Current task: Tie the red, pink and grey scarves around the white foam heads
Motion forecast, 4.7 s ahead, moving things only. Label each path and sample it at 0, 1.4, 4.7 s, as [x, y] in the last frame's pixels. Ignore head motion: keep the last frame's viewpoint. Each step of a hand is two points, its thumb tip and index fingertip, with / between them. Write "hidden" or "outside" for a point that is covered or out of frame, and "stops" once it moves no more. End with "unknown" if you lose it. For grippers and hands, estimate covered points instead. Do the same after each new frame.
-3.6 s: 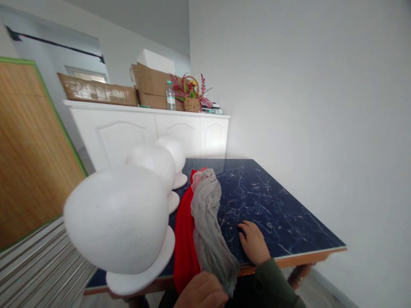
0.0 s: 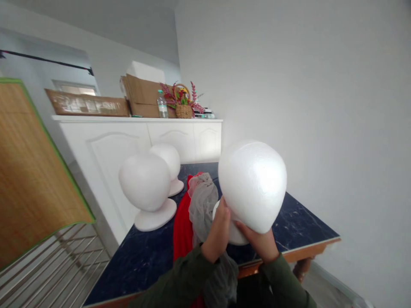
grey scarf: [204, 214] [202, 215] [281, 200]
left hand: [226, 208]/[226, 194] [208, 257]/[203, 242] [227, 161]/[227, 166]
right hand: [239, 222]/[248, 203] [211, 217]/[207, 219] [267, 187]/[270, 187]

